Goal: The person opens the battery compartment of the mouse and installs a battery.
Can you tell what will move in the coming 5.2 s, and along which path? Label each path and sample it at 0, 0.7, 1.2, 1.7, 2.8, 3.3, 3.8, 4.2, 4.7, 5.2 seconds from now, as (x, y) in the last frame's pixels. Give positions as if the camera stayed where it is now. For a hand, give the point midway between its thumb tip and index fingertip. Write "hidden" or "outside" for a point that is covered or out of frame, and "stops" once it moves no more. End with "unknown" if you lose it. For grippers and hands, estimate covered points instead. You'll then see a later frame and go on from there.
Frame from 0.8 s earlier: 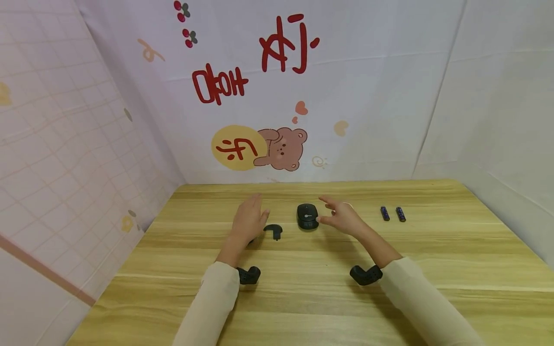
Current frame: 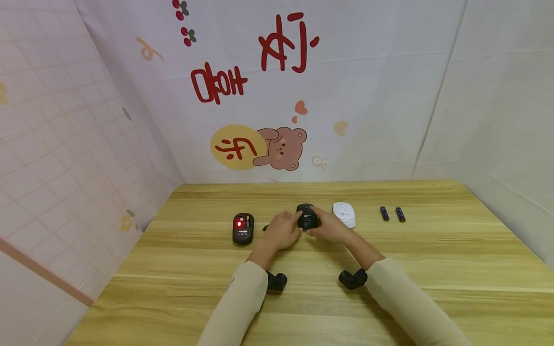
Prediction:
dark green battery cover: hidden hidden hidden (303, 208) (304, 202) (305, 202) (305, 202) (305, 201) (306, 198) (306, 196)
left hand: (303, 221) (301, 219) (302, 214) (304, 209) stops
right hand: (310, 219) (313, 219) (310, 212) stops

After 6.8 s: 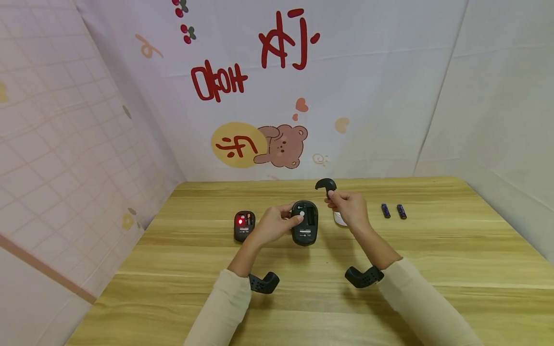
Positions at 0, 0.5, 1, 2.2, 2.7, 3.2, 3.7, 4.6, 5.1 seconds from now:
dark green battery cover: (327, 185) (328, 193) (324, 205) (322, 222) stops
right hand: (329, 195) (330, 202) (328, 216) (328, 234) (328, 235) (328, 235) (330, 228) (363, 199) (380, 202)

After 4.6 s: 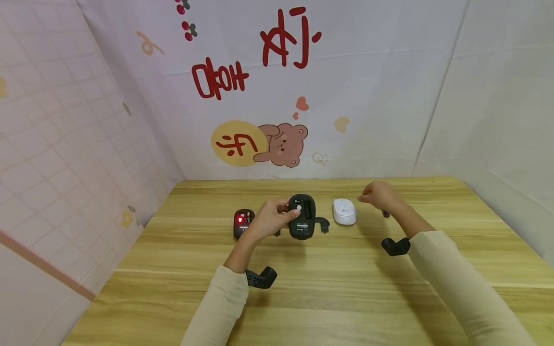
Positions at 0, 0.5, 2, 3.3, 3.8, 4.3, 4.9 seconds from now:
dark blue AA battery: (386, 212) (386, 212) (368, 197) (337, 195) (333, 199) (327, 202) (320, 202)
right hand: (363, 199) (380, 201) (369, 198) (337, 196) (333, 199) (327, 199) (321, 200)

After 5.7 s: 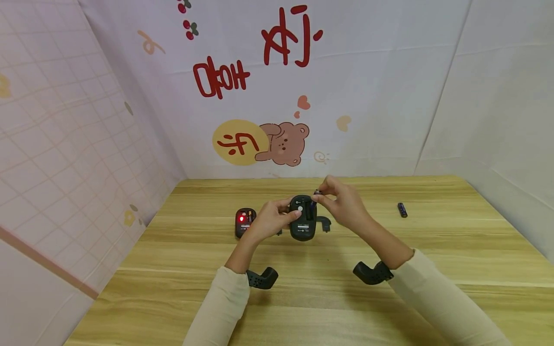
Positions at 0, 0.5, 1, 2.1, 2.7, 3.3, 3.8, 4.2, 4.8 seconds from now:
right hand: (318, 198) (312, 199) (310, 206) stops

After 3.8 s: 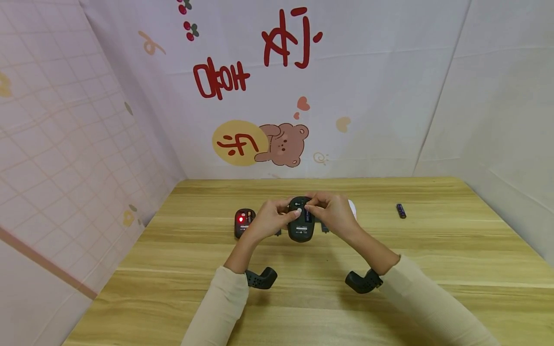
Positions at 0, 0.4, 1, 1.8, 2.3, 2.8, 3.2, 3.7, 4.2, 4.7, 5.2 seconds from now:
left hand: (300, 205) (300, 205) (301, 205) (303, 208) (303, 209) (302, 214) (299, 216) (296, 217) stops
right hand: (307, 209) (307, 209) (309, 209) (310, 209) (314, 206) (328, 194) (342, 188) (351, 186) (353, 189) stops

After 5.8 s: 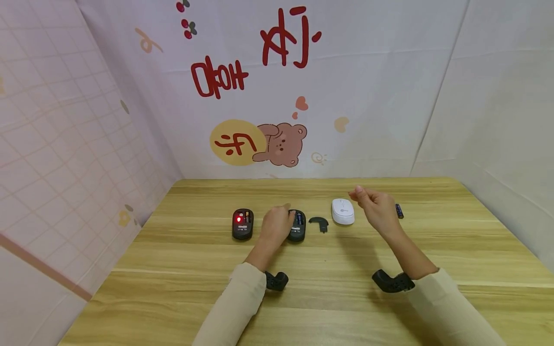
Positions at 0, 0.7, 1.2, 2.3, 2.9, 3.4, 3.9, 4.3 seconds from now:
white wireless mouse: (344, 211) (344, 211) (341, 212) (342, 211) (344, 209) (346, 204) (340, 198) (337, 201)
left hand: (294, 210) (316, 214) (325, 218) (336, 220) (338, 218) (339, 211) (334, 198) (332, 196)
right hand: (355, 191) (352, 203) (349, 215) (348, 217) (351, 216) (353, 209) (346, 200) (344, 193)

